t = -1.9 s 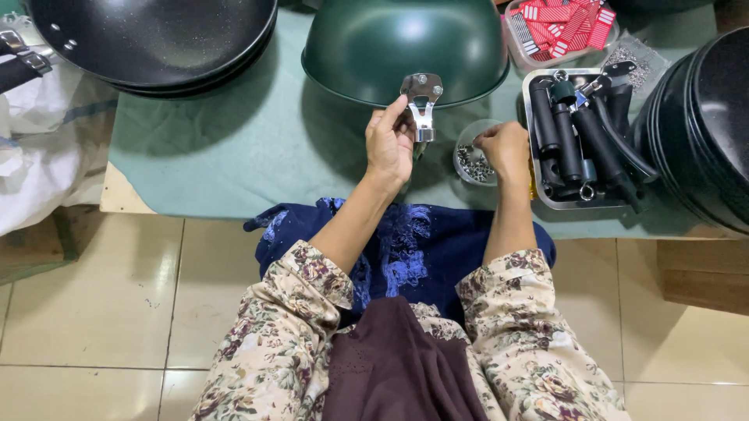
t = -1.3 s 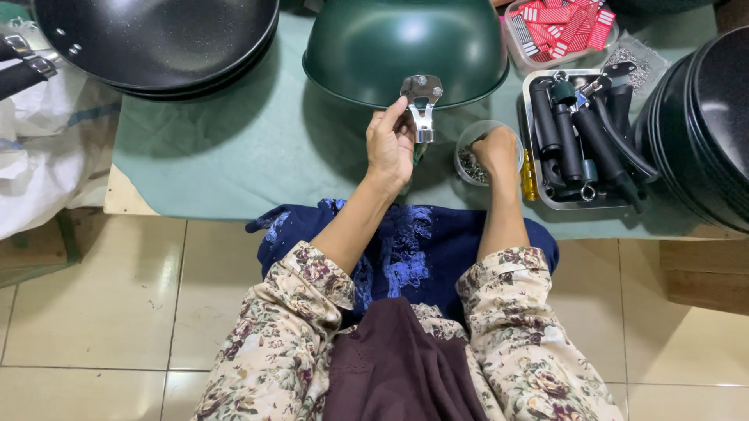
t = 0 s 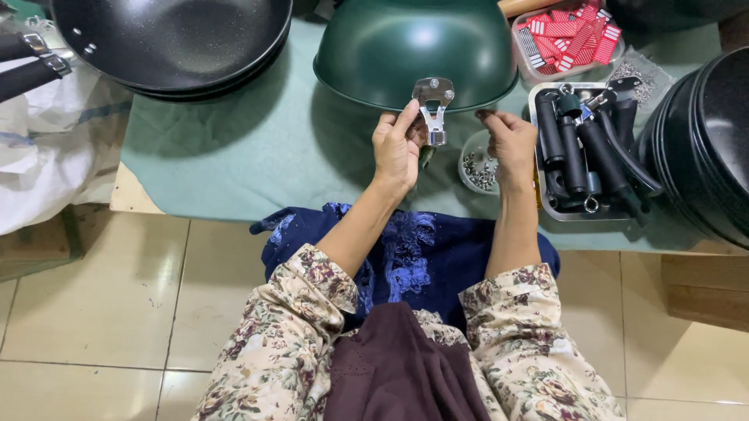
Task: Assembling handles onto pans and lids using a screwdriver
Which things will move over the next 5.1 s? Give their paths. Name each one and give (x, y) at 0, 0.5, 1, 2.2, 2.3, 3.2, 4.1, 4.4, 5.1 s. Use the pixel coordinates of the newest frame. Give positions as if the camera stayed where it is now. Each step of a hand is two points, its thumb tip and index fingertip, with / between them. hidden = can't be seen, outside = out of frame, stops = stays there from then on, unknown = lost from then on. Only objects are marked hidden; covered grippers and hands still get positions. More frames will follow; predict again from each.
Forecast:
left hand: (414, 103)/(409, 107) (415, 106)/(411, 105) (412, 103)/(406, 103) (411, 104)/(409, 114) (410, 102)/(409, 111) (417, 111)/(416, 120) (423, 117)/(419, 122) stops
right hand: (481, 117)/(479, 118) (428, 110)/(431, 98) (422, 95)/(418, 80) (428, 106)/(424, 98) (438, 115)/(432, 106) (493, 84)/(494, 75) (422, 105)/(410, 96) (423, 108)/(409, 99) (423, 109)/(417, 103)

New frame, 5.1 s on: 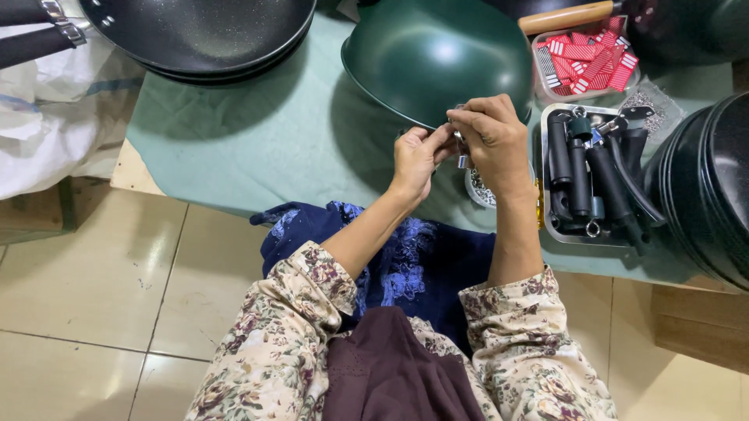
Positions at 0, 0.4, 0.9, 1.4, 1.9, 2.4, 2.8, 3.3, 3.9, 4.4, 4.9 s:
right hand: (455, 118)/(451, 112) (451, 118)/(456, 111) (453, 114)/(454, 102) (450, 113)/(466, 117) (483, 112)/(465, 121) (484, 112)/(458, 107) (481, 113)/(459, 116) (458, 114)/(453, 109) (453, 113)/(457, 114) (534, 88)/(537, 83) (530, 98)/(529, 107)

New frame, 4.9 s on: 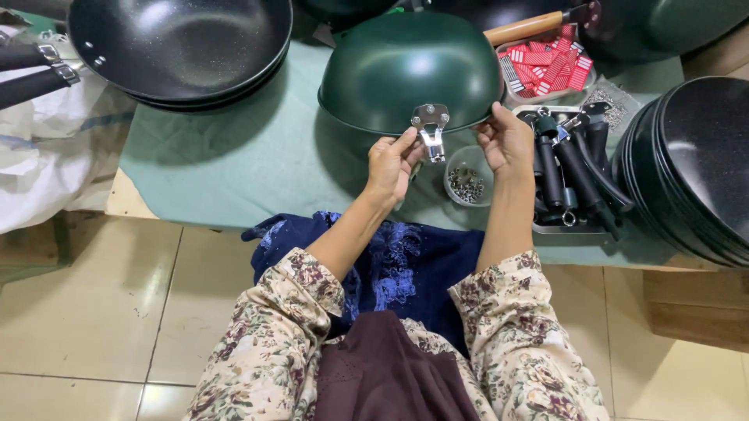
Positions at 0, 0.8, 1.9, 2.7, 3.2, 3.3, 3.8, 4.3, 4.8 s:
green wok with black interior and metal bracket: (411, 74) (423, 72) (376, 68) (395, 90) (395, 95) (394, 94) (391, 93) stops
green patterned cloth: (413, 173) (413, 173) (408, 147) (495, 102) (504, 96) (499, 90) stops
left hand: (413, 129)/(411, 133) (377, 157)/(356, 92) (313, 127)/(292, 77) (341, 134)/(324, 117) (348, 152)/(338, 146) (350, 154)/(337, 147) (359, 164)/(350, 161) (414, 172)/(410, 191) (490, 213)/(502, 200)
right hand: (493, 104)/(494, 113) (498, 95)/(496, 92) (426, 146)/(418, 136) (502, 130)/(490, 120) (491, 132)/(485, 125) (496, 125)/(489, 118) (482, 119)/(480, 107) (545, 161)/(541, 149) (506, 234)/(509, 212)

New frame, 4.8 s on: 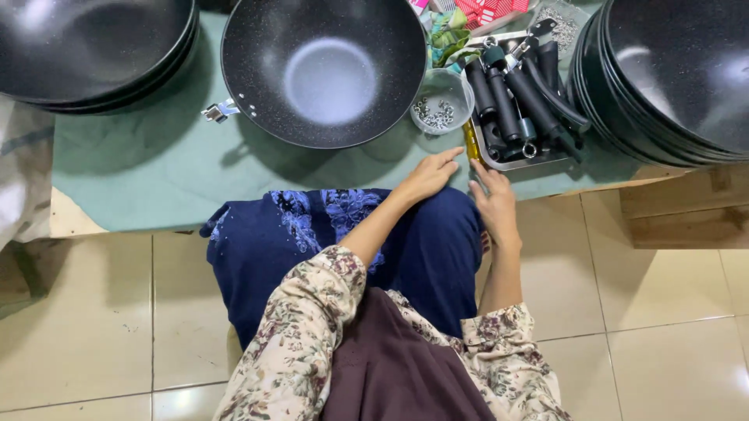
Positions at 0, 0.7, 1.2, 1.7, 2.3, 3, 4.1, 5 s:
green wok with black interior and metal bracket: (324, 61) (324, 61) (324, 61) (324, 61) (326, 53) (335, 72) (329, 77) (333, 71)
yellow-handled screwdriver: (470, 138) (480, 177) (536, 197) (318, 58) (309, 61) (299, 55) (279, 56) (289, 59)
left hand: (454, 163)/(465, 147) (442, 165)/(453, 147) (353, 137)/(365, 118) (227, 80)/(250, 68) (248, 110)/(233, 98) (230, 74)/(228, 74) (213, 68)/(216, 69) (220, 62)/(223, 65)
right hand: (472, 181)/(471, 158) (487, 204)/(490, 199) (569, 235)/(568, 227) (377, 37)/(373, 27) (353, 43)/(351, 35) (344, 48)/(341, 41) (326, 37)/(319, 34) (323, 66)/(327, 38)

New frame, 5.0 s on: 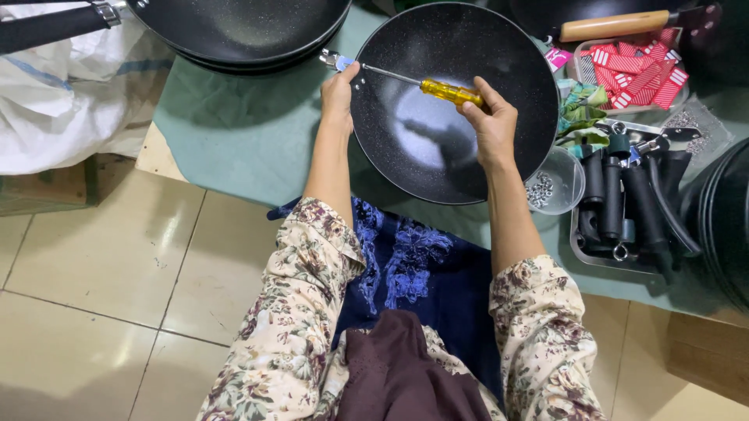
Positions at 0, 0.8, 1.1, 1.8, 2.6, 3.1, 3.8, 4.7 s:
right hand: (462, 105)/(475, 79) (477, 93)/(474, 93) (478, 96)/(484, 77) (480, 92)/(472, 93) (475, 100)/(478, 86) (477, 98)/(482, 76) (480, 93)/(470, 92) (483, 91)/(478, 85)

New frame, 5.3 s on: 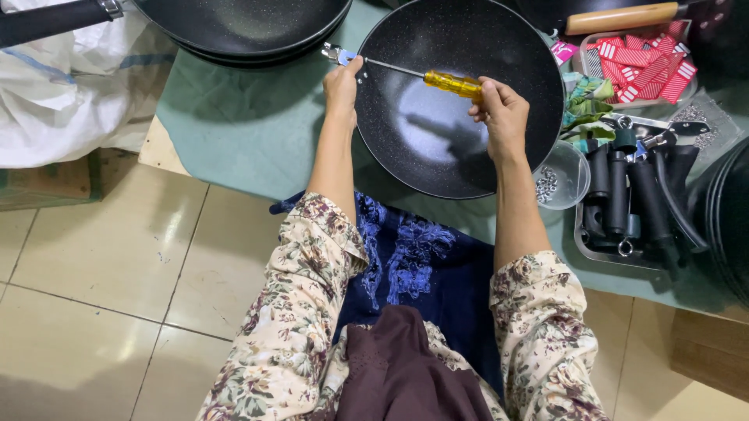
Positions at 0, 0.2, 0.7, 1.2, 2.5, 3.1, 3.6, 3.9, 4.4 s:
right hand: (485, 83)/(478, 80) (481, 90)/(483, 73) (483, 84)/(481, 73) (483, 88)/(485, 71) (480, 88)/(482, 73) (479, 94)/(487, 73) (472, 97)/(485, 78) (480, 88)/(481, 88) (481, 91)/(482, 84)

